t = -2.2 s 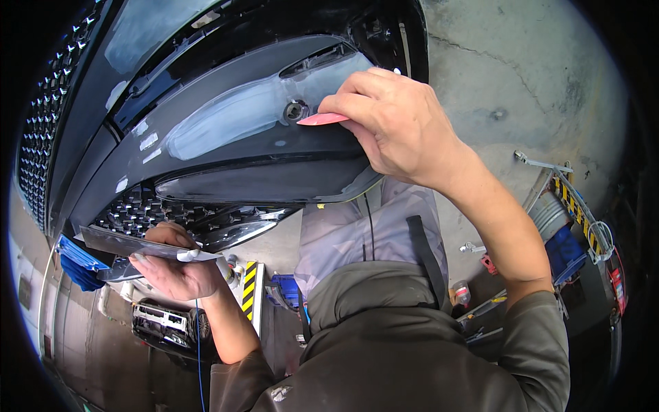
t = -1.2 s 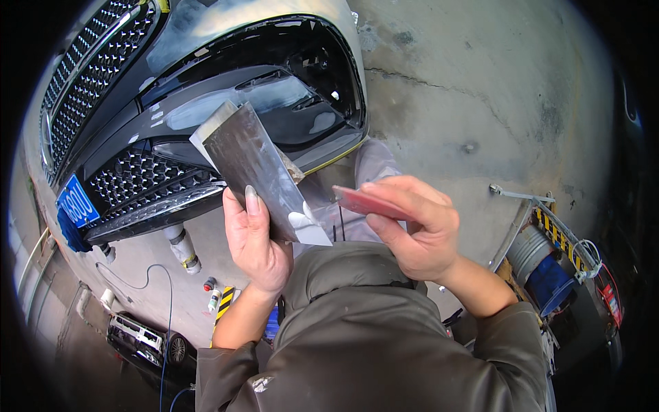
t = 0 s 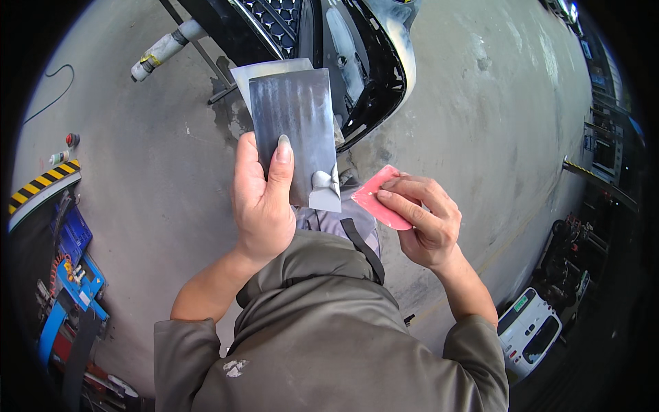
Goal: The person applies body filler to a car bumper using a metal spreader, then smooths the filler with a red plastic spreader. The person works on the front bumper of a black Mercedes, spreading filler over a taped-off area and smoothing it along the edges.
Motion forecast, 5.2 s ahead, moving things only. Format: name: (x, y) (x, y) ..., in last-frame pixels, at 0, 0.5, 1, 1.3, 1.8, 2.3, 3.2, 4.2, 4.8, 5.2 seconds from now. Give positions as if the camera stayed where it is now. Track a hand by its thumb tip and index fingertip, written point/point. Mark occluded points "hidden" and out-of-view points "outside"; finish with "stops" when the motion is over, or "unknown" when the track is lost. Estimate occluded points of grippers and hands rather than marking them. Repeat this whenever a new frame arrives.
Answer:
red plastic spreader: (384, 199) (412, 152) (349, 117) (344, 121) (343, 126) (336, 115) (339, 128) (344, 125) (336, 112) (349, 121)
metal spreader blades with filler: (295, 137) (273, 173) (238, 142) (249, 144) (259, 148) stops
left hand: (284, 147)/(292, 144) (265, 193)/(272, 183) (243, 145)/(250, 136) (250, 145)/(260, 135) (262, 153)/(267, 133) (258, 154)/(268, 139) (257, 154)/(266, 143) stops
right hand: (391, 207)/(377, 189) (413, 154)/(407, 147) (357, 114)/(348, 112) (353, 115)/(343, 117) (347, 120)/(339, 123) (343, 109)/(334, 114) (345, 121)/(336, 126) (352, 122)/(342, 124) (343, 108)/(336, 111) (354, 121)/(346, 122)

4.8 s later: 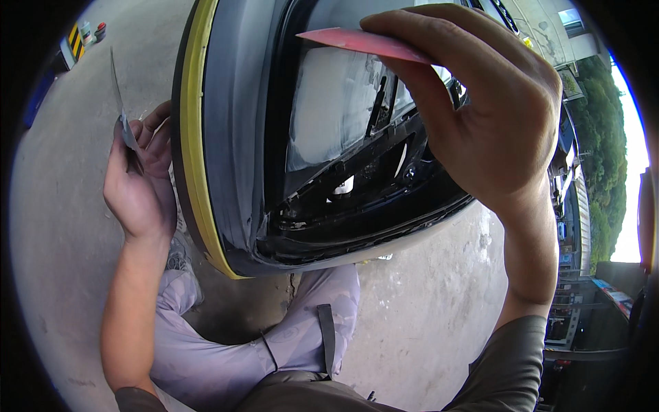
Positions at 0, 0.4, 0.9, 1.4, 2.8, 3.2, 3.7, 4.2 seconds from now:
red plastic spreader: (369, 44) (366, 159) (368, 41) (342, 159) (350, 179) (521, 34) (462, 24) (300, 122)
left hand: (115, 133)/(143, 124) (114, 137)/(138, 129) (116, 131)/(143, 125) (114, 136)/(141, 122) (115, 136)/(140, 123) (115, 136)/(139, 129) (115, 134)/(143, 128) (117, 128)/(158, 109)
right hand: (393, 57)/(378, 24) (376, 176)/(359, 147) (397, 60)/(386, 28) (368, 169)/(341, 134) (360, 201)/(339, 180) (508, 57)/(497, 16) (460, 36)/(440, 10) (325, 142)/(311, 111)

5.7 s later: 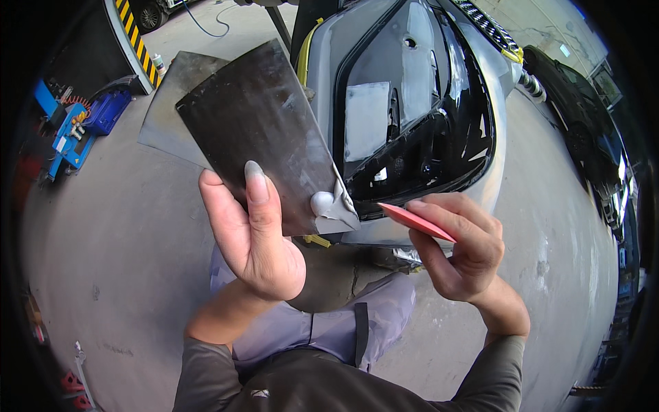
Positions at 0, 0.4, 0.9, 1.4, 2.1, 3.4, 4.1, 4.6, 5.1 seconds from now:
red plastic spreader: (417, 222) (366, 216) (343, 151) (341, 159) (342, 187) (353, 162) (325, 133) (328, 228) (272, 257)
metal spreader blades with filler: (263, 139) (250, 93) (263, 123) (258, 139) (265, 146) (264, 146) (264, 147) (259, 145) (267, 176)
left hand: (246, 182)/(252, 152) (221, 125)/(233, 100) (251, 131)/(268, 125) (247, 147)/(267, 139) (253, 153)/(274, 146) (252, 153)/(272, 150) (252, 154)/(273, 151) (250, 152)/(270, 149) (245, 186)/(268, 167)
right hand: (410, 236)/(405, 206) (374, 239)/(354, 214) (361, 162)/(339, 141) (363, 171)/(333, 151) (361, 197)/(331, 171) (369, 171)/(345, 149) (352, 143)/(321, 126) (343, 243)/(326, 211) (271, 280)/(253, 257)

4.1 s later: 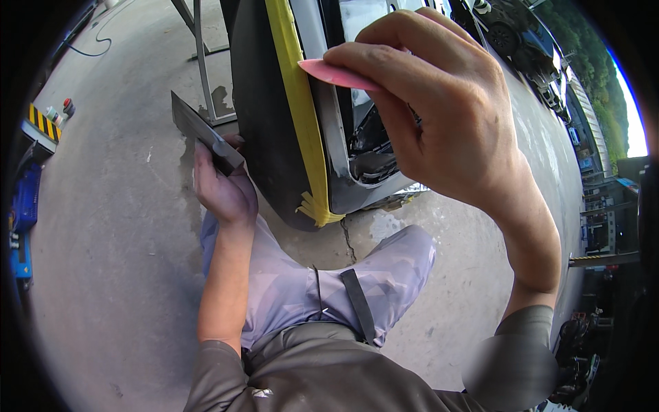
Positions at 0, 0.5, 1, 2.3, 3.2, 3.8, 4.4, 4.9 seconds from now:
red plastic spreader: (342, 76) (368, 206) (365, 295) outside (356, 21) (378, 76) (397, 122) outside
metal spreader blades with filler: (206, 134) (200, 134) (259, 170) (197, 112) (204, 119) stops
left hand: (194, 149)/(221, 134) (191, 149)/(215, 133) (234, 202)/(251, 156) (177, 126)/(197, 133) (189, 134)/(212, 127) (195, 134)/(219, 121) (192, 131)/(220, 119) (190, 136)/(219, 124)
right hand: (383, 84)/(340, 65) (388, 216)/(365, 186) (367, 319)/(360, 321) outside (384, 30)/outside (406, 97)/(356, 38) (399, 169)/(365, 100) (369, 59)/(331, 1)

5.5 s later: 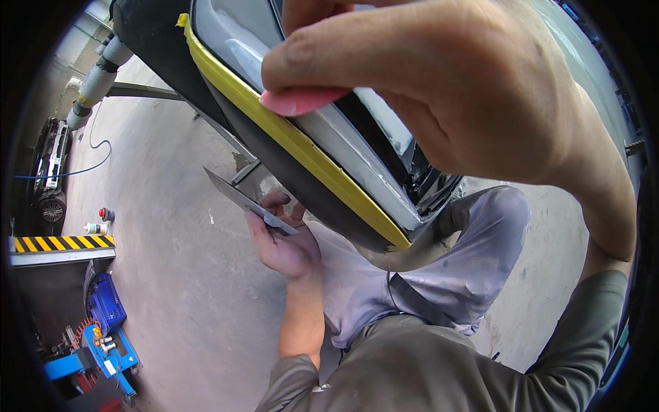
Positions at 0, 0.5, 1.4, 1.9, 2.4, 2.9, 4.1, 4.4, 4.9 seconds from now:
red plastic spreader: (307, 99) (443, 200) (458, 244) outside outside outside outside (267, 24) (254, 3)
metal spreader blades with filler: (247, 204) (250, 204) (219, 211) (236, 191) (249, 197) (251, 204) (261, 207) stops
left hand: (246, 218)/(265, 196) (243, 219)/(262, 199) (226, 265)/(218, 220) (227, 215)/(226, 186) (244, 220)/(244, 197) (250, 226)/(243, 199) (255, 230)/(252, 206) stops
right hand: (408, 152)/(330, 97) (456, 243)/(425, 200) (447, 272)/(425, 296) outside outside outside outside (300, 7)/(242, 29) outside/(238, 14)

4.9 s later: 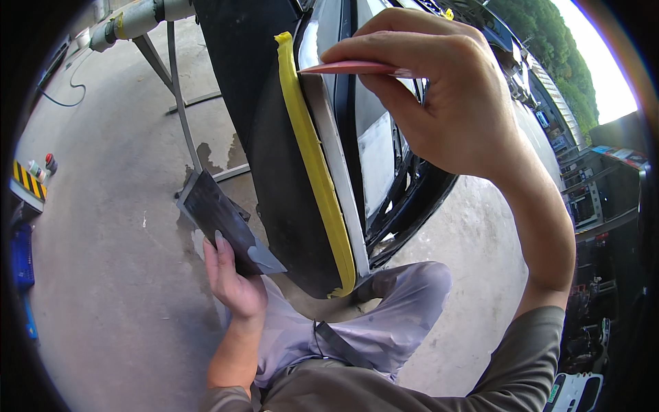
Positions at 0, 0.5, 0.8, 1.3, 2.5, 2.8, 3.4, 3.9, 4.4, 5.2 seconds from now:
red plastic spreader: (355, 68) (389, 35) (341, 21) (354, 12) (359, 105) (389, 215) (432, 326) (420, 307) (612, 261) (383, 43)
metal spreader blades with filler: (227, 225) (222, 229) (223, 230) (222, 232) (213, 233) (207, 233) (247, 293) (302, 289) (594, 164) (241, 345)
left hand: (214, 242)/(220, 220) (211, 248)/(216, 225) (213, 250)/(216, 227) (210, 251)/(214, 233) (200, 249)/(209, 240) (191, 246)/(204, 242) (248, 304)/(263, 298) (330, 314)/(328, 283) (604, 150)/(577, 150) (233, 299)/(260, 342)
right hand: (380, 76)/(344, 68) (389, 52)/(370, 32) (347, 29)/(323, 18) (371, 17)/(338, 16) (379, 112)/(361, 106) (403, 233)/(377, 207) (419, 328)/(426, 305) (420, 322)/(422, 301) (614, 256)/(601, 249) (404, 63)/(396, 34)

